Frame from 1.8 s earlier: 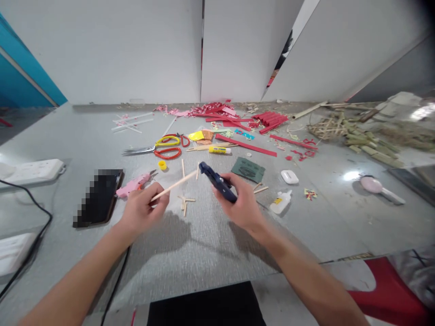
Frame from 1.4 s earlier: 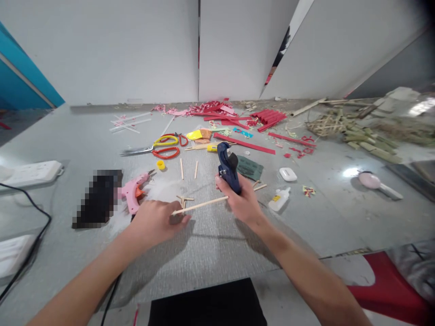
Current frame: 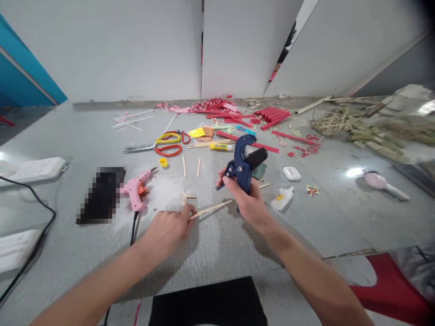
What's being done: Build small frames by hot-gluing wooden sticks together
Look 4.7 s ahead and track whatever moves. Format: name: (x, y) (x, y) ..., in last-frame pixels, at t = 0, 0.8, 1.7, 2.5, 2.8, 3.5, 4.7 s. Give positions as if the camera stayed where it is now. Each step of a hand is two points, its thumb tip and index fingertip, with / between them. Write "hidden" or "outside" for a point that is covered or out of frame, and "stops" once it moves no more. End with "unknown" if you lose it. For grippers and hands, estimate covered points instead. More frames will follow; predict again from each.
dark blue pipe cutter: (242, 165) (311, 164) (245, 176) (211, 189) (209, 190) (213, 185) (214, 181)
long wooden stick: (211, 209) (211, 204) (206, 194) (194, 243) (198, 241) (201, 237) (202, 237)
short wooden stick piece: hidden (207, 215) (207, 219) hidden hidden hidden (174, 208)
left hand: (190, 215)/(190, 211) (203, 215)/(201, 224) (204, 219)/(199, 227) (201, 206)/(196, 212) (198, 205)/(196, 211) (186, 192)/(195, 200) (180, 203)/(178, 205)
right hand: (223, 176)/(219, 176) (259, 164)/(260, 165) (210, 189)/(219, 187) (193, 219)/(201, 213) (191, 226)/(199, 214) (195, 219)/(202, 207) (198, 212)/(204, 203)

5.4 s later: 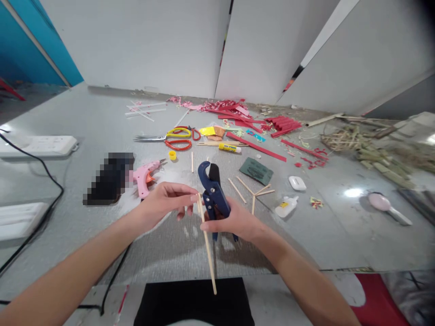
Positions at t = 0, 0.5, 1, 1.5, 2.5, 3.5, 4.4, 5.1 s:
dark blue pipe cutter: (213, 191) (213, 191) (211, 192) (225, 182) (228, 182) (229, 181) (225, 185) (226, 186)
long wooden stick: (207, 243) (208, 242) (207, 241) (209, 240) (210, 243) (210, 245) (215, 248) (214, 247)
short wooden stick piece: (198, 205) (198, 205) (198, 205) (199, 204) (201, 202) (201, 201) (198, 216) (199, 217)
left hand: (202, 199)/(200, 199) (202, 199)/(202, 199) (203, 199)/(201, 197) (201, 196)/(201, 197) (205, 203)/(207, 202) (208, 213)/(211, 207) (203, 229)/(207, 221) (203, 232)/(208, 222)
right hand: (200, 234)/(203, 212) (200, 234)/(205, 214) (199, 234)/(204, 214) (200, 210)/(207, 196) (199, 217)/(210, 197) (202, 217)/(211, 196) (203, 235)/(207, 206) (203, 238)/(207, 207)

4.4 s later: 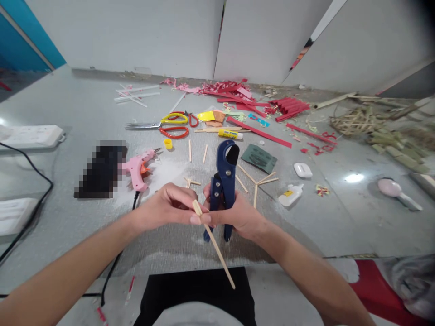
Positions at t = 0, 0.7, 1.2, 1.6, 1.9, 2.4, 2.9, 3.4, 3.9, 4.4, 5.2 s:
dark blue pipe cutter: (226, 175) (226, 175) (217, 180) (211, 185) (207, 189) (205, 191) (207, 190) (217, 176) (218, 183) (213, 186) (210, 193)
long wooden stick: (214, 243) (214, 241) (219, 249) (224, 247) (223, 245) (228, 247) (230, 246) (233, 243) (256, 173) (250, 161) (249, 174)
short wooden stick piece: (196, 208) (196, 210) (194, 219) (194, 224) (193, 228) (196, 228) (199, 228) (202, 227) (154, 179) (181, 182) (192, 191)
left hand: (201, 223)/(206, 214) (202, 226)/(207, 215) (197, 231)/(205, 220) (199, 232)/(201, 231) (201, 236)/(203, 237) (203, 234)/(180, 246) (207, 231)/(181, 242) (204, 226)/(177, 238) (152, 172)/(135, 203) (171, 178)/(169, 207) (183, 188)/(181, 215)
right hand: (201, 229)/(206, 197) (201, 233)/(206, 198) (201, 235)/(202, 204) (203, 242)/(203, 212) (203, 246)/(207, 222) (204, 243)/(207, 218) (203, 240)/(208, 219) (203, 211)/(208, 198) (213, 191)/(216, 179) (213, 193)/(215, 180) (204, 199)/(210, 181)

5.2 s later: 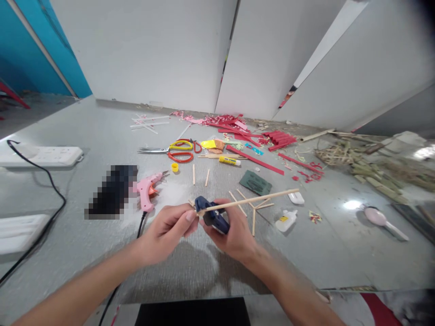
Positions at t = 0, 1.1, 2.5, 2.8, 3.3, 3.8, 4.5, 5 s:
dark blue pipe cutter: (213, 216) (215, 216) (222, 211) (222, 209) (220, 211) (220, 213) (220, 213) (217, 216)
long wooden stick: (247, 201) (243, 197) (243, 192) (242, 190) (239, 193) (239, 195) (240, 195) (246, 196)
short wooden stick piece: (200, 214) (202, 217) (208, 218) (208, 217) (203, 216) (203, 217) (203, 216) (204, 219)
left hand: (194, 211)/(189, 236) (198, 214)/(195, 237) (203, 219)/(204, 234) (204, 221)/(200, 235) (204, 220)/(186, 244) (207, 222)/(188, 247) (205, 220)/(193, 243) (201, 220)/(195, 244)
right hand: (207, 222)/(213, 204) (208, 221)/(210, 209) (211, 216)/(215, 215) (211, 216)/(214, 213) (211, 217)/(213, 216) (211, 219)/(211, 213) (212, 219)/(212, 215) (213, 221)/(212, 210)

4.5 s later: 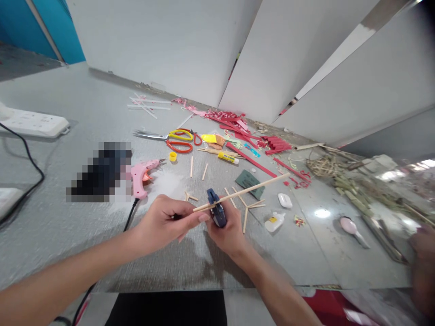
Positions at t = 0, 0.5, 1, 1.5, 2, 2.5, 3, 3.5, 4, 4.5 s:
dark blue pipe cutter: (216, 208) (212, 211) (212, 213) (212, 214) (212, 215) (212, 213) (211, 203) (208, 197) (206, 200) (210, 197)
long wooden stick: (243, 192) (245, 194) (249, 200) (249, 200) (250, 202) (248, 196) (237, 177) (225, 170) (226, 172) (239, 171)
short wooden stick piece: (202, 209) (203, 213) (201, 218) (201, 217) (200, 218) (202, 217) (203, 202) (199, 195) (201, 203) (202, 202)
left hand: (205, 213)/(189, 235) (202, 213)/(191, 237) (202, 215)/(183, 235) (202, 215)/(184, 236) (201, 215)/(183, 234) (201, 214)/(184, 235) (199, 200)/(182, 220) (195, 194)/(181, 213) (200, 201)/(178, 217) (199, 201)/(179, 218)

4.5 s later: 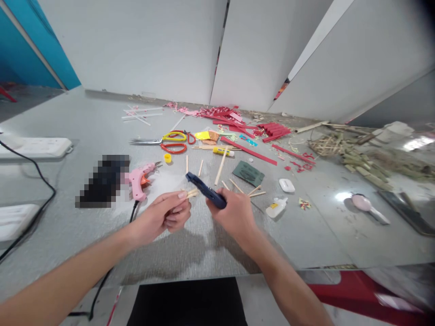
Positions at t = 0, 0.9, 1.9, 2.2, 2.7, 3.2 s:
dark blue pipe cutter: (207, 191) (215, 182) stops
short wooden stick piece: (192, 195) (187, 184) (196, 197) (201, 201) (202, 203) (189, 184)
left hand: (189, 194)/(172, 212) (183, 186)/(170, 204) (196, 200)/(205, 201) (200, 206)/(209, 208) (202, 207)/(210, 207) (190, 189)/(197, 194)
right hand: (209, 200)/(213, 201) (356, 268)/(291, 234) (213, 209)/(201, 187) (204, 220)/(196, 191) (203, 220)/(194, 194) (214, 206)/(215, 185)

